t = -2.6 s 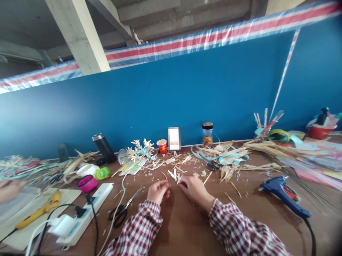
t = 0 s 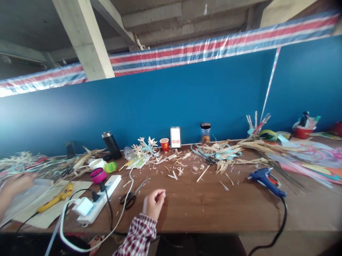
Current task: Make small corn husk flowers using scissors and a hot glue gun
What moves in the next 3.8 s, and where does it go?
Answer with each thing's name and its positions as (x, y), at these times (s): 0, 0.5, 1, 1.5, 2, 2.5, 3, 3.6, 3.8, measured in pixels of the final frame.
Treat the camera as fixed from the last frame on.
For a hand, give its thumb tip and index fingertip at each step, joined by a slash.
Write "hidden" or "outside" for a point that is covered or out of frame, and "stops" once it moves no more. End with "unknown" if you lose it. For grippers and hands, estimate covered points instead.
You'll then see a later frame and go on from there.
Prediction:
left hand: (164, 192)/(165, 191) (164, 192)/(166, 191) (164, 191)/(165, 190) (199, 211)/(194, 193) (173, 187)/(174, 187) (204, 225)/(205, 233) (133, 165)/(131, 164) outside (206, 255)/(207, 255)

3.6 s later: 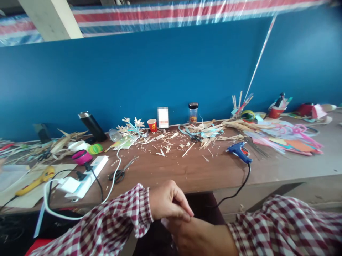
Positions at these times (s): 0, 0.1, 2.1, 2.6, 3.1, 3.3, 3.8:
left hand: (193, 223)/(195, 217) (184, 207)/(184, 208) unknown

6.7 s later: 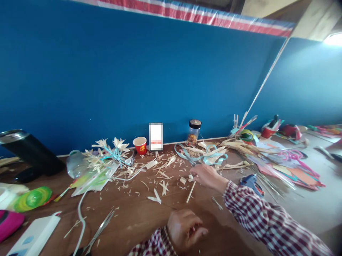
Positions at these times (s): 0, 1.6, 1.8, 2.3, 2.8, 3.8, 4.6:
right hand: (195, 178)/(192, 175) (177, 160)/(174, 161) (176, 161)/(174, 163) (179, 155)/(177, 157) (170, 153)/(167, 153) (173, 184)/(171, 188) (171, 200)/(174, 199)

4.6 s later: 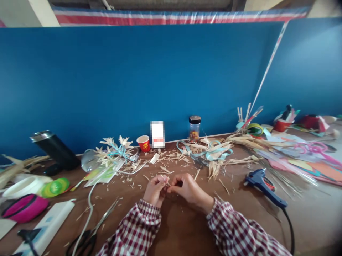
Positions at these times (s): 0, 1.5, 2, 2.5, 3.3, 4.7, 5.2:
long flat corn husk strip: hidden hidden hidden (206, 122) (168, 181) hidden hidden
left hand: (167, 178)/(162, 184) (185, 195)/(185, 181) (185, 195)/(186, 183) (184, 190)/(185, 184) (165, 174)/(166, 176) (171, 177)/(174, 179) (173, 178)/(176, 181)
right hand: (167, 190)/(171, 190) (239, 148)/(242, 152) (240, 138)/(241, 143) (208, 126)/(207, 130) (166, 184)/(169, 187) (206, 145)/(205, 148) (202, 144)/(203, 147)

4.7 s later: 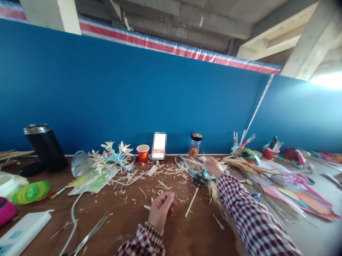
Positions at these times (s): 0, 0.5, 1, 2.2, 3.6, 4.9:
thin curly corn husk strip: hidden hidden (196, 167) (165, 188) (183, 194) (190, 196)
broad pointed corn husk leaf: hidden hidden hidden (224, 149) (226, 165) (226, 165)
left hand: (174, 193)/(175, 196) (176, 194)/(177, 198) (176, 194)/(177, 198) (170, 189)/(171, 187) (179, 197)/(183, 209) (151, 179)/(157, 175)
right hand: (205, 163)/(205, 166) (203, 162)/(203, 165) (201, 168)/(201, 169) (218, 163)/(216, 163) (183, 191)/(186, 197) (190, 182)/(190, 186)

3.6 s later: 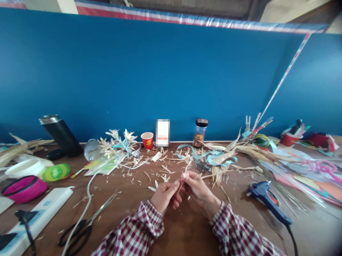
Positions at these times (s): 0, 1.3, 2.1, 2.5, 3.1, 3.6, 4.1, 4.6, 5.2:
thin curly corn husk strip: (184, 178) (190, 181) (190, 181) (189, 182) (184, 186) (182, 187) (182, 188) (183, 184) (182, 184)
left hand: (180, 180)/(184, 191) (152, 163)/(158, 160) (158, 167)/(152, 159) (147, 162)/(142, 154) (184, 186)/(186, 192) (183, 186)/(187, 190) (184, 192)/(184, 197) (185, 190)/(185, 195) (183, 186)/(185, 191)
right hand: (183, 175)/(186, 181) (191, 167)/(191, 171) (189, 169)/(190, 172) (188, 170)/(189, 173) (182, 178)/(184, 182) (182, 178)/(176, 181) (181, 181)/(182, 186) (181, 183)/(185, 186) (185, 178)/(175, 179)

